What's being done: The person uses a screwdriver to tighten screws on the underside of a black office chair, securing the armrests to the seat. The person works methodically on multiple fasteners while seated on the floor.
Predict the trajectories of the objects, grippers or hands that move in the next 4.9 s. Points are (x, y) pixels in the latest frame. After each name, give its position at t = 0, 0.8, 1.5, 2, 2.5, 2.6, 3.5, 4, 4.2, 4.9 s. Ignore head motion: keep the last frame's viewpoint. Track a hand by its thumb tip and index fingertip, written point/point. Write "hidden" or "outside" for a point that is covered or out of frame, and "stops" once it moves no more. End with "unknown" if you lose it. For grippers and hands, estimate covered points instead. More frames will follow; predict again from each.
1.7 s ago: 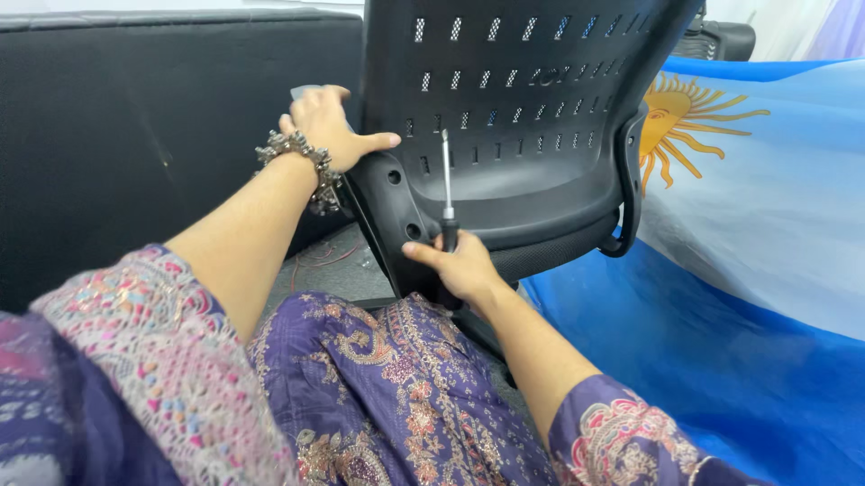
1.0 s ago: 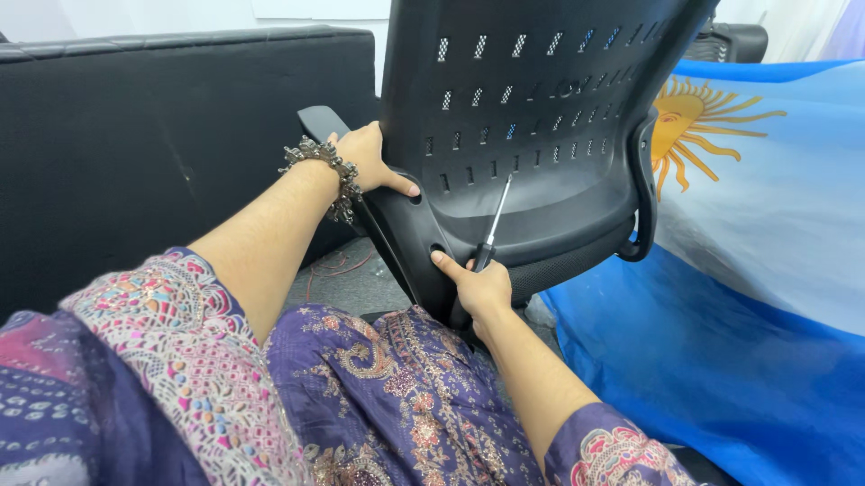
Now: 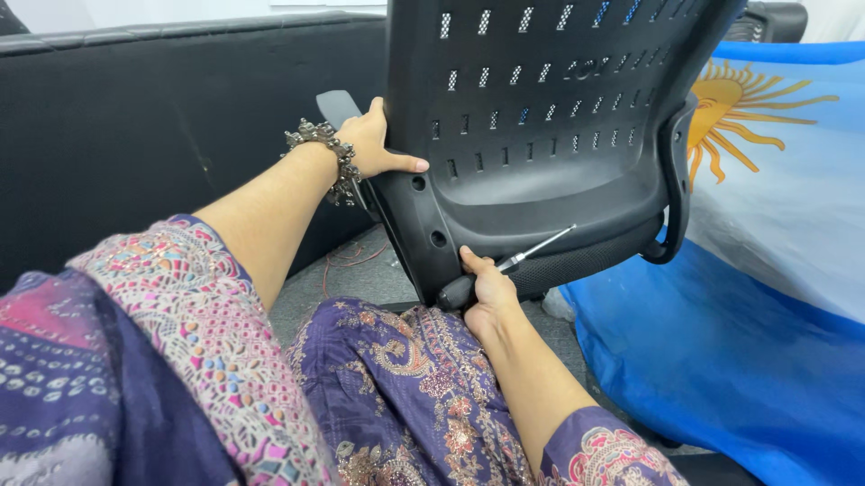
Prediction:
black-handled screwdriver: (504, 266) (521, 266) (599, 323) outside (682, 310) (625, 257) (466, 174) (470, 176) (472, 174) (482, 184)
small metal screw: hidden hidden hidden hidden (640, 329) (576, 273) (487, 217) (440, 188) stops
black plastic chair armrest: (388, 203) (405, 207) (396, 208) (407, 196) (413, 200) (415, 201) (404, 208) stops
left hand: (421, 173)/(378, 110) (432, 191)/(397, 136) (448, 150)/(404, 138) (453, 119)/(398, 131) (469, 149)/(413, 134) (459, 175)/(419, 141) (434, 175)/(408, 149) (441, 178)/(412, 142) (439, 179)/(414, 147) (432, 191)/(398, 142)
right hand: (463, 246)/(469, 259) (485, 253)/(480, 262) (565, 340)/(587, 361) outside (649, 336)/(663, 349) (584, 277)/(582, 284) (432, 193)/(444, 190) (448, 195)/(453, 188) (444, 195)/(452, 188) (438, 194)/(450, 200)

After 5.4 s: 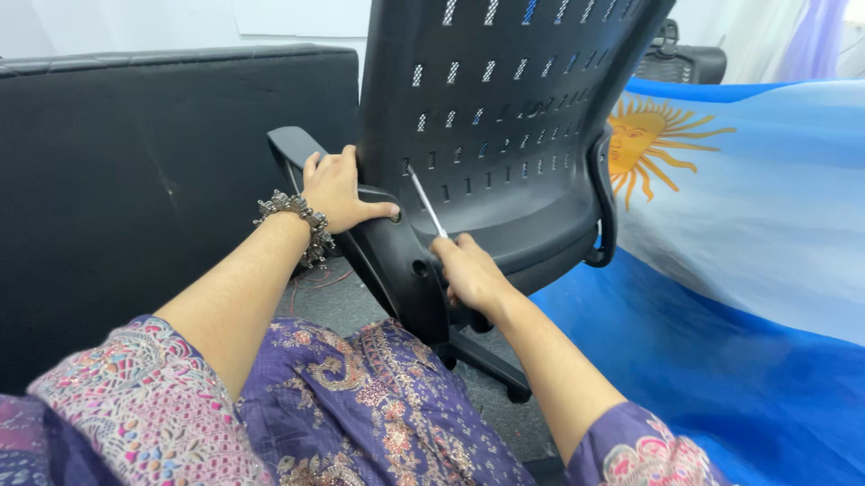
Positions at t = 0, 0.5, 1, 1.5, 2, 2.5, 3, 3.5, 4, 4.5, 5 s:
black-handled screwdriver: (445, 240) (444, 266) (442, 267) (443, 267) (436, 264) (441, 267) (443, 260) (434, 266) (437, 271) (434, 271) (445, 267)
right hand: (438, 242)/(444, 259) (434, 272)/(450, 268) (435, 279)/(447, 279) (436, 276)/(449, 274) (428, 269)/(435, 286) (451, 286)/(462, 268) (444, 244)/(448, 276) (439, 259)/(431, 273) (449, 268)/(439, 287) (440, 267)/(435, 283) (451, 270)/(443, 277)

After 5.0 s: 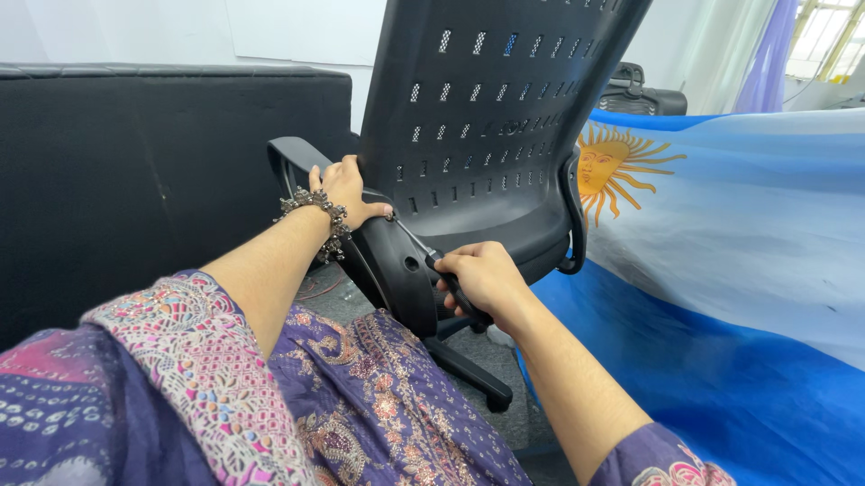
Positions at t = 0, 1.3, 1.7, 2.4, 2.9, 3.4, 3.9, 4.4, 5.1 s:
left hand: (392, 213)/(354, 160) (392, 212)/(354, 160) (392, 213)/(352, 160) (392, 213)/(353, 161) (390, 202)/(352, 163) (404, 228)/(382, 155) (407, 232)/(400, 218) (372, 212)/(356, 151) (374, 214)/(353, 159)
right hand: (442, 262)/(434, 270) (437, 261)/(437, 266) (439, 261)/(438, 263) (437, 262)/(436, 263) (433, 252)/(428, 267) (431, 248)/(432, 264) (437, 276)/(465, 234) (454, 243)/(443, 253) (443, 253)/(433, 267)

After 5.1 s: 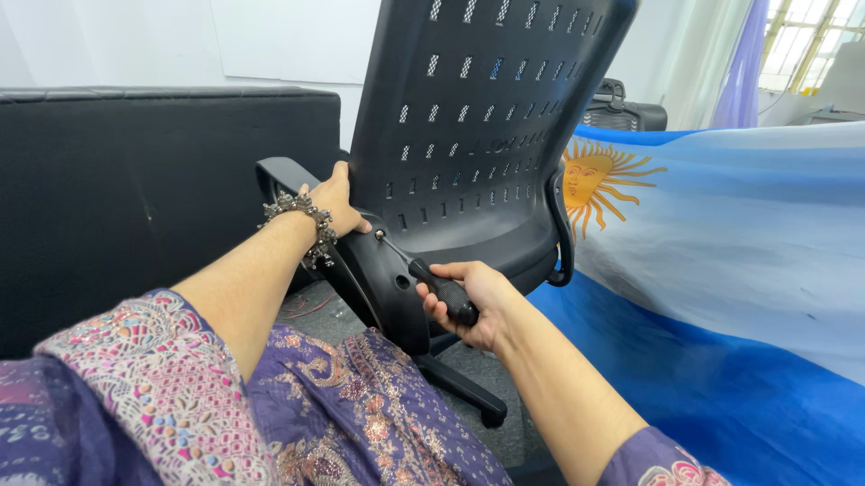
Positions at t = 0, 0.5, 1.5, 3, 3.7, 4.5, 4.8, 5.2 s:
right hand: (435, 267)/(425, 281) (431, 278)/(440, 265) (410, 283)/(423, 292) (434, 298)/(446, 271) (428, 296)/(442, 280) (439, 295)/(450, 275) (438, 262)/(428, 279) (438, 285)/(445, 264)

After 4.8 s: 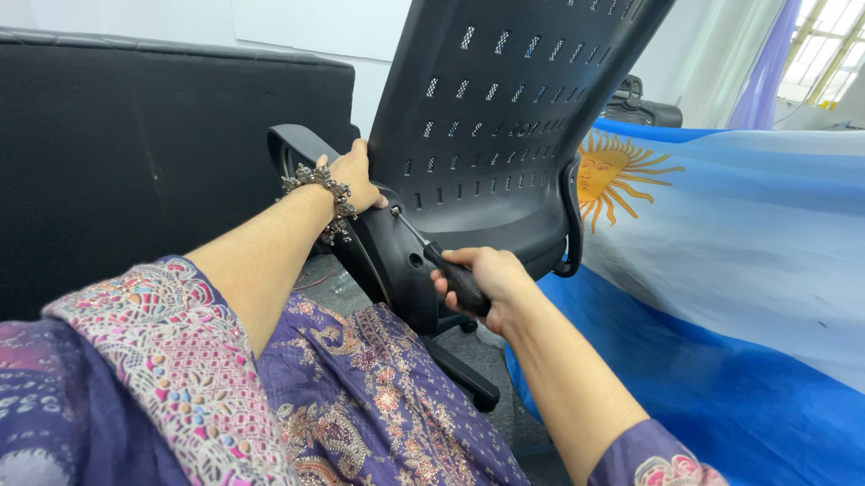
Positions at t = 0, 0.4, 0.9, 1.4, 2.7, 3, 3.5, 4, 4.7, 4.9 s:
right hand: (444, 247)/(432, 263) (442, 270)/(450, 250) (445, 250)/(438, 267) (441, 250)/(435, 261) (438, 266)/(441, 263) (445, 253)/(432, 273) (434, 261)/(431, 270) (440, 271)/(451, 246) (438, 273)/(447, 257) (442, 253)/(442, 263)

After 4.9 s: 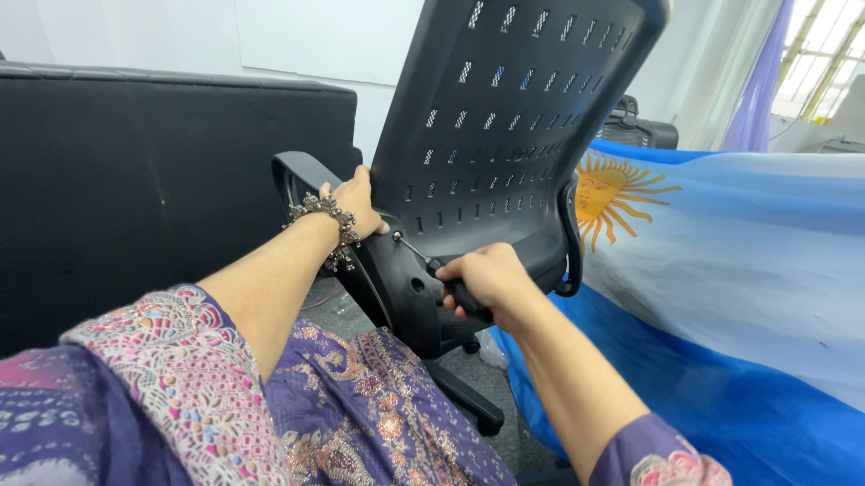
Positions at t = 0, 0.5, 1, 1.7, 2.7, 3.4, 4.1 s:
black-handled screwdriver: (437, 269) (430, 279) (446, 286) (446, 274) (440, 274) (438, 276) (433, 275)
right hand: (445, 272)/(445, 282) (445, 276)/(429, 289) (455, 285)/(444, 297) (453, 291)/(456, 263) (448, 291)/(448, 264) (447, 291)/(451, 260) (440, 269)/(437, 292)

